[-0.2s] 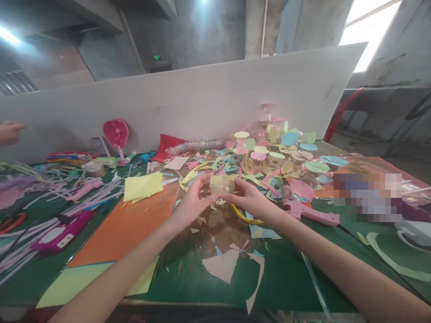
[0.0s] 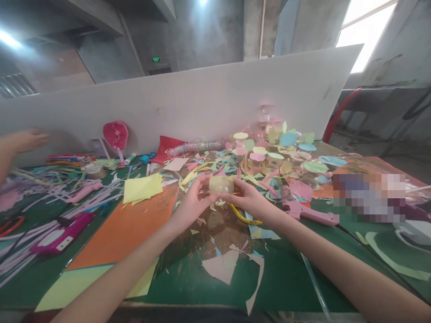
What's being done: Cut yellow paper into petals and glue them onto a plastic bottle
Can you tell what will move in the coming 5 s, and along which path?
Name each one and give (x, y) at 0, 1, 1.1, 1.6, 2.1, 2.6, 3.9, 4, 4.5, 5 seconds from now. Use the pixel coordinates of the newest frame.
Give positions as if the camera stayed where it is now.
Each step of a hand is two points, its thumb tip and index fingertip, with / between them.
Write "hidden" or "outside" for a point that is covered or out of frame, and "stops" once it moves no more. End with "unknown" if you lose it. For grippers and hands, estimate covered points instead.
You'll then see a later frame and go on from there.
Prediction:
left hand: (219, 192)/(215, 179) (217, 189)/(209, 175) (217, 189)/(209, 175) (217, 190)/(211, 176) (215, 187)/(210, 176) (216, 187)/(210, 176) (213, 185)/(210, 177) (214, 186)/(210, 178) (213, 188)/(210, 179) (218, 192)/(215, 181)
right hand: (219, 196)/(217, 185) (218, 193)/(219, 191) (218, 193)/(220, 191) (218, 192)/(220, 191) (227, 180)/(219, 185) (223, 190)/(221, 190) (215, 202)/(211, 194) (215, 203)/(211, 195) (216, 201)/(212, 192) (220, 193)/(217, 185)

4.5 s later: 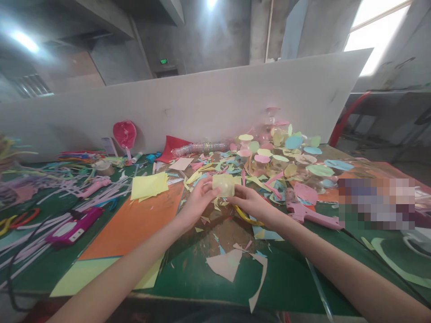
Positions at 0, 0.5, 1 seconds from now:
left hand: (219, 187)/(215, 178) (223, 191)/(220, 181) (226, 197)/(225, 182)
right hand: (221, 200)/(217, 191) (225, 192)/(222, 184) (225, 193)/(223, 187)

